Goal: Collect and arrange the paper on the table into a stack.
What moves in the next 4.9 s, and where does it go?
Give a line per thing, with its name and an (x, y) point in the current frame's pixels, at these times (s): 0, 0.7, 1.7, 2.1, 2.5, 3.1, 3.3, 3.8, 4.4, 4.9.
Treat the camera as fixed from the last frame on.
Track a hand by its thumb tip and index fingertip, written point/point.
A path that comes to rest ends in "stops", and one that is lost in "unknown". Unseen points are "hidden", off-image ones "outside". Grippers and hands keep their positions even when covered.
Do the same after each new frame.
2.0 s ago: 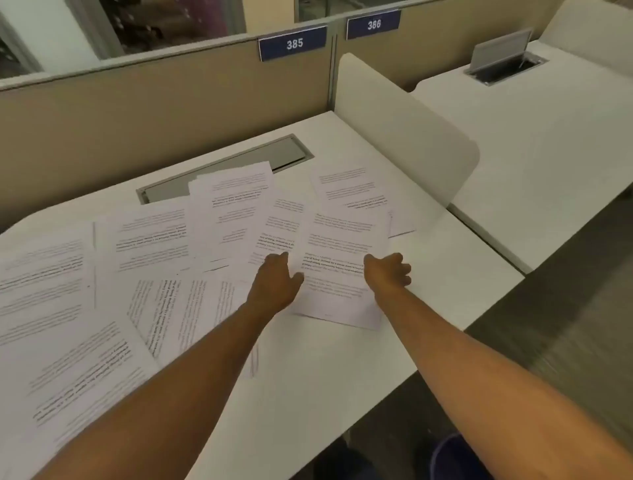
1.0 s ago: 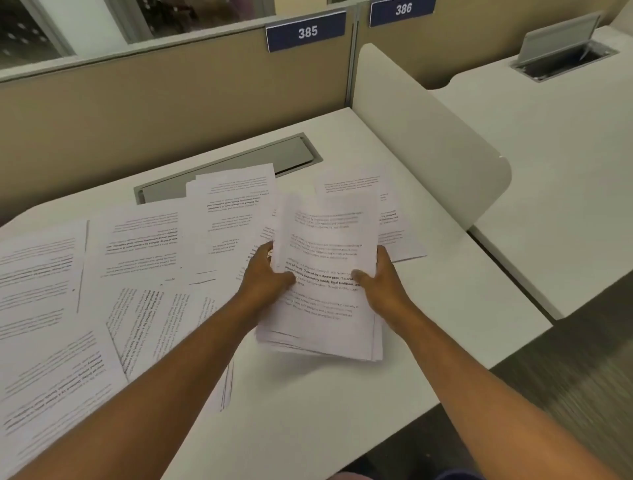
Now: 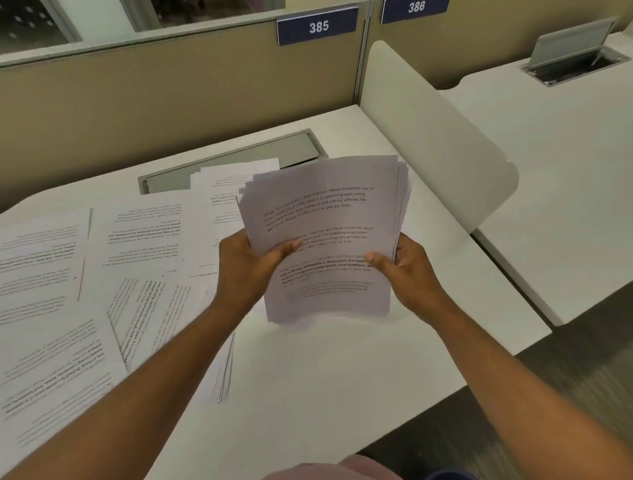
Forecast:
main stack of printed paper: (326, 240) (311, 228) (245, 255) (263, 263) (258, 265) (193, 289) (196, 288) (166, 289) (195, 297) (206, 273)
printed paper sheet: (379, 212) (379, 212) (355, 188) (285, 249) hidden hidden hidden hidden hidden hidden
bunch of printed sheets: (267, 243) (267, 243) (267, 243) (267, 243) (267, 243) (267, 243) (286, 247) (270, 233) (171, 244) hidden
left hand: (300, 241)/(285, 225) (286, 260)/(288, 247) (228, 287)/(225, 274) (250, 281)/(254, 266) (192, 279)/(223, 274) (170, 331)/(165, 308) (174, 326)/(169, 306) (150, 328)/(143, 311) (183, 319)/(187, 296) (166, 332)/(174, 315)
right hand: (368, 253)/(364, 233) (340, 248)/(342, 229) (384, 221)/(392, 199) (329, 253)/(342, 249) (290, 252)/(287, 234) (313, 241)/(351, 211) (312, 242)/(341, 215) (327, 213)/(318, 193) (256, 185)/(233, 158) (232, 196)/(263, 148)

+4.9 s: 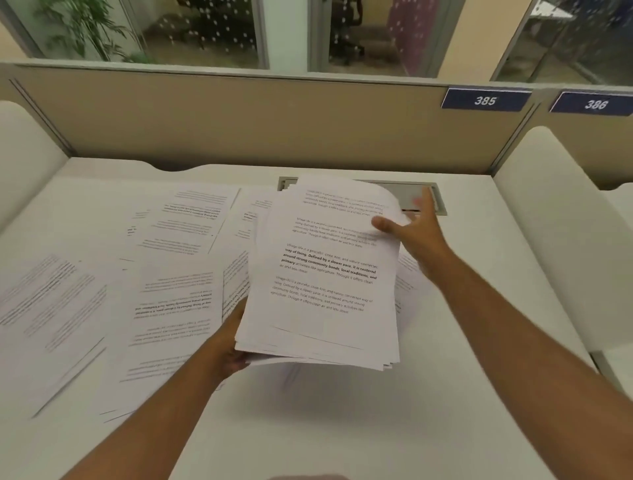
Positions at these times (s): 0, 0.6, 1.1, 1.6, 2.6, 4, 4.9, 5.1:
main stack of printed paper: (321, 275) (306, 276) (272, 275) (263, 271) (259, 277) (218, 288) (201, 263) (179, 257)
printed paper sheet: (410, 287) (410, 287) (388, 290) (376, 254) (362, 251) (214, 273) hidden hidden
bunch of printed sheets: (404, 200) (404, 200) (404, 200) (404, 200) (350, 197) outside hidden hidden
left hand: (281, 308)/(288, 298) (274, 292)/(277, 278) (249, 303)/(250, 283) (243, 297)/(241, 284) (238, 303)/(235, 289) (184, 294)/(192, 279) (168, 277)/(173, 260) (151, 273)/(158, 258)
right hand: (371, 221)/(405, 190) (334, 276)/(343, 245) (398, 274)/(440, 258) (380, 241)/(390, 230) (358, 244)/(386, 234) (252, 248)/(268, 239) (237, 243)/(251, 247) (323, 243)/(344, 248)

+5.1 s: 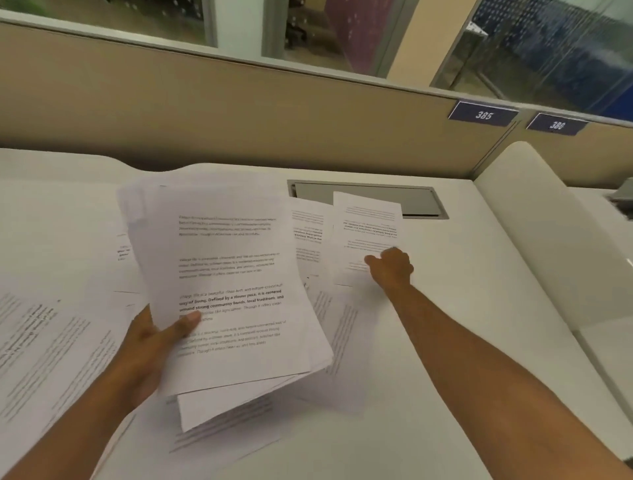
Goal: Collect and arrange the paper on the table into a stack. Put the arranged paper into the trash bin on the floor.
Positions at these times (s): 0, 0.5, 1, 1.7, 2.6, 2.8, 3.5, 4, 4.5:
main stack of printed paper: (228, 289) (207, 284) (155, 295) (151, 297) (155, 295) (161, 302) (219, 343) (188, 384) (182, 451)
printed paper sheet: (366, 238) (363, 226) (298, 208) (259, 234) (262, 176) (168, 226) hidden hidden hidden
bunch of printed sheets: (310, 238) (310, 238) (310, 238) (291, 244) (334, 197) (291, 234) hidden hidden hidden
bunch of printed sheets: (341, 341) (341, 341) (341, 341) (341, 341) (341, 341) (341, 341) (341, 341) (341, 341) (307, 327)
left hand: (202, 315)/(198, 292) (185, 312)/(182, 290) (133, 324)/(126, 294) (125, 331)/(122, 306) (127, 332)/(118, 309) (143, 334)/(133, 312) (169, 368)/(170, 348) (177, 445)/(159, 413) outside
right hand: (365, 256)/(381, 259) (374, 265)/(387, 256) (313, 245)/(323, 233) (291, 247)/(323, 238) (336, 191)/(338, 173) (291, 226)/(287, 200) (256, 307)/(258, 292) (302, 324)/(318, 299) (307, 334)/(327, 292)

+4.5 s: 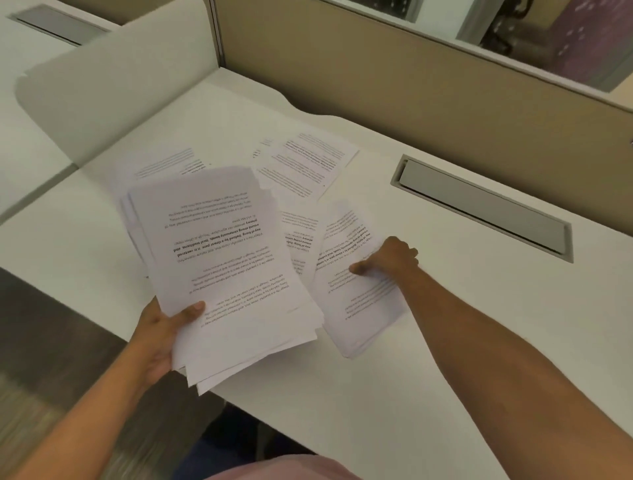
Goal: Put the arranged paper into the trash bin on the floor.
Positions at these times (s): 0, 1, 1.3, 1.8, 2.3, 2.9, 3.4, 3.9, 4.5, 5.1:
main stack of printed paper: (226, 274) (263, 264) (277, 256) (219, 244) (177, 221) (171, 205) (170, 202) (172, 199) (175, 183) (134, 188)
bunch of printed sheets: (354, 280) (377, 230) (289, 242) hidden hidden hidden hidden hidden hidden hidden
bunch of printed sheets: (300, 242) (300, 242) (300, 242) (300, 242) (300, 242) (224, 230) (221, 224) (254, 197) (84, 113) hidden
few printed sheets: hidden hidden hidden hidden hidden hidden hidden (232, 231) (232, 231) (258, 244)
left hand: (202, 307)/(197, 284) (240, 293)/(235, 270) (247, 284)/(247, 261) (187, 266)/(185, 247) (147, 246)/(148, 224) (138, 226)/(141, 206) (138, 221)/(145, 204) (138, 216)/(145, 199) (125, 180)/(156, 178) (91, 199)/(129, 199)
right hand: (348, 270)/(385, 254) (412, 219)/(403, 207) (320, 233)/(327, 229) (250, 238)/(260, 219) (276, 250)/(317, 238) (274, 246)/(317, 243) (272, 244)/(314, 240) (322, 211)/(330, 203) (214, 166)/(234, 155) (270, 226)/(304, 220)

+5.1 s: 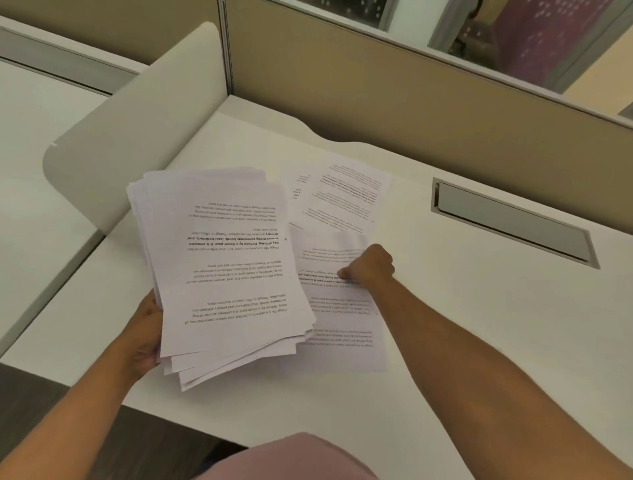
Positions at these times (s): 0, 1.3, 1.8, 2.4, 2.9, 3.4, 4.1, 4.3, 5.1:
main stack of printed paper: (223, 272) (235, 279) (317, 279) (329, 271) (270, 240) (228, 209) (212, 215) (210, 226) (254, 269)
few printed sheets: (338, 302) (337, 248) (323, 273) hidden hidden hidden hidden hidden hidden
printed paper sheet: (346, 196) (346, 196) (346, 196) (346, 196) (376, 177) (368, 170) (319, 204) (320, 203) (277, 248)
few printed sheets: hidden hidden hidden hidden (332, 225) (332, 225) (325, 220) (322, 216) (277, 258)
left hand: (193, 301)/(209, 281) (224, 291)/(232, 279) (291, 303)/(292, 283) (304, 300)/(291, 269) (249, 267)/(241, 243) (205, 233)/(205, 214) (190, 240)/(191, 221) (187, 251)/(187, 230) (229, 300)/(223, 278)
right hand: (336, 275)/(365, 263) (349, 207)/(349, 188) (363, 238)/(364, 232) (357, 256)/(352, 238) (374, 193)/(396, 205) (363, 190)/(374, 188) (325, 231)/(352, 224) (335, 220)/(348, 211) (313, 262)/(313, 234)

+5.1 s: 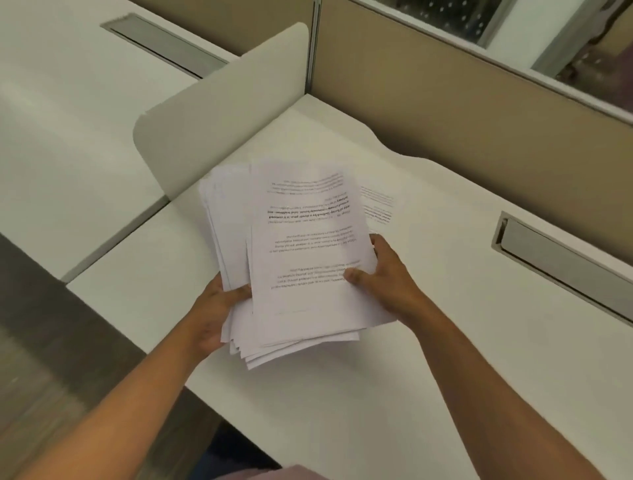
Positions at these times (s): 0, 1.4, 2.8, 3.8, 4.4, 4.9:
main stack of printed paper: (287, 262) (199, 284) (186, 292) (139, 319) (167, 314) (215, 300)
printed paper sheet: (379, 206) (362, 220) (195, 279) hidden hidden hidden
bunch of printed sheets: (268, 252) (268, 252) (268, 252) (261, 253) (325, 213) (202, 304)
left hand: (257, 285)/(257, 263) (175, 327)/(169, 300) (160, 343)/(156, 316) (114, 374)/(108, 345) (139, 364)/(133, 336) (189, 344)/(187, 313)
right hand: (346, 270)/(353, 242) (347, 247)/(383, 240) (256, 239)/(290, 221) (294, 263)/(323, 235) (367, 221)/(357, 197) (259, 295)/(281, 247)

